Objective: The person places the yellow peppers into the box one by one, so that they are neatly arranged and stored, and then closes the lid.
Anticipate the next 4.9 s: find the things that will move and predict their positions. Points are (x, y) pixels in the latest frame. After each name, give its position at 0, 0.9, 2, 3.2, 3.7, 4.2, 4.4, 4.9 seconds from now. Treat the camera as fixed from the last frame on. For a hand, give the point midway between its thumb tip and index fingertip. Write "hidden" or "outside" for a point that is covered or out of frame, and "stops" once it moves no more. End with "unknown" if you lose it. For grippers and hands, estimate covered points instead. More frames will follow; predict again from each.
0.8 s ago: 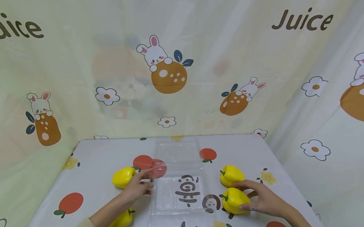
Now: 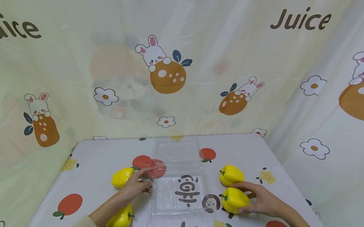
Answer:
yellow bell pepper: (236, 201) (235, 198) (222, 187) (212, 179) (208, 177) (204, 175) (201, 174) (198, 176)
right hand: (238, 193) (238, 192) (225, 181) (215, 174) (211, 172) (207, 170) (205, 170) (201, 171)

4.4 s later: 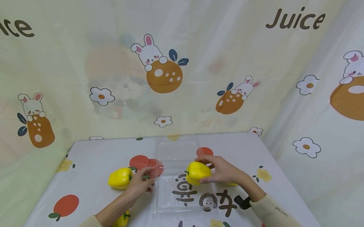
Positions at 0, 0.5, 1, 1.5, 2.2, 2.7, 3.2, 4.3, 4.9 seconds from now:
yellow bell pepper: (198, 173) (195, 175) (195, 177) stops
right hand: (202, 169) (198, 170) (198, 173) (197, 174) (197, 174) (198, 174) (199, 174) (209, 165) (219, 162)

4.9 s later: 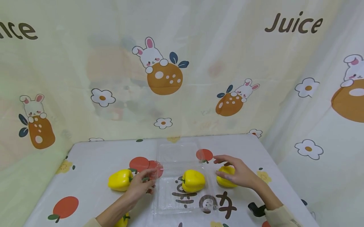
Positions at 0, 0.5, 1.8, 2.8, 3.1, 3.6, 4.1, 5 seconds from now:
yellow bell pepper: (227, 177) (227, 177) (228, 176) (229, 176) (228, 176) (227, 175) (225, 173) (220, 175)
right hand: (219, 164) (226, 164) (230, 169) (229, 170) (229, 170) (228, 168) (226, 167) (221, 170)

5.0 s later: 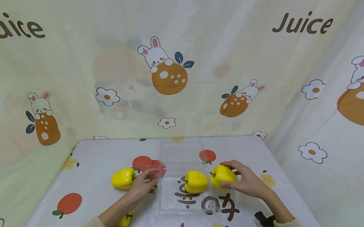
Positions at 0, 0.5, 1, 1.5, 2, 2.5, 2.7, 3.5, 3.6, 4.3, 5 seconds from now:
yellow bell pepper: (224, 177) (221, 180) (218, 183) (214, 187) (211, 190) (207, 193) (206, 194) (203, 196) stops
right hand: (224, 172) (221, 175) (218, 177) (214, 180) (211, 184) (207, 185) (206, 186) (202, 190) (202, 190) (201, 191) (199, 194)

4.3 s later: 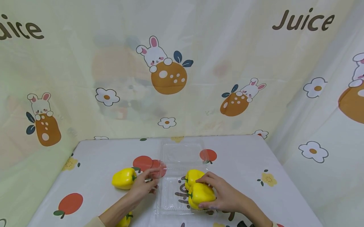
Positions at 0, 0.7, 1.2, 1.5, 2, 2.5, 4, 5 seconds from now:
right hand: (201, 191) (200, 194) (199, 195) (199, 196) (199, 197) (198, 197) (204, 182) (214, 174)

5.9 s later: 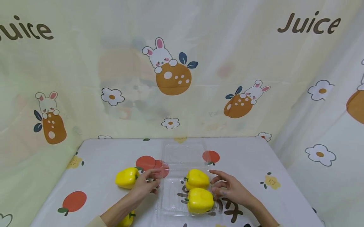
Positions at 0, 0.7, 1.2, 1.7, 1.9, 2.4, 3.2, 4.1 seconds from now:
left hand: (167, 174) (167, 174) (167, 174) (162, 173) (161, 173) (150, 178) (133, 196) (136, 208)

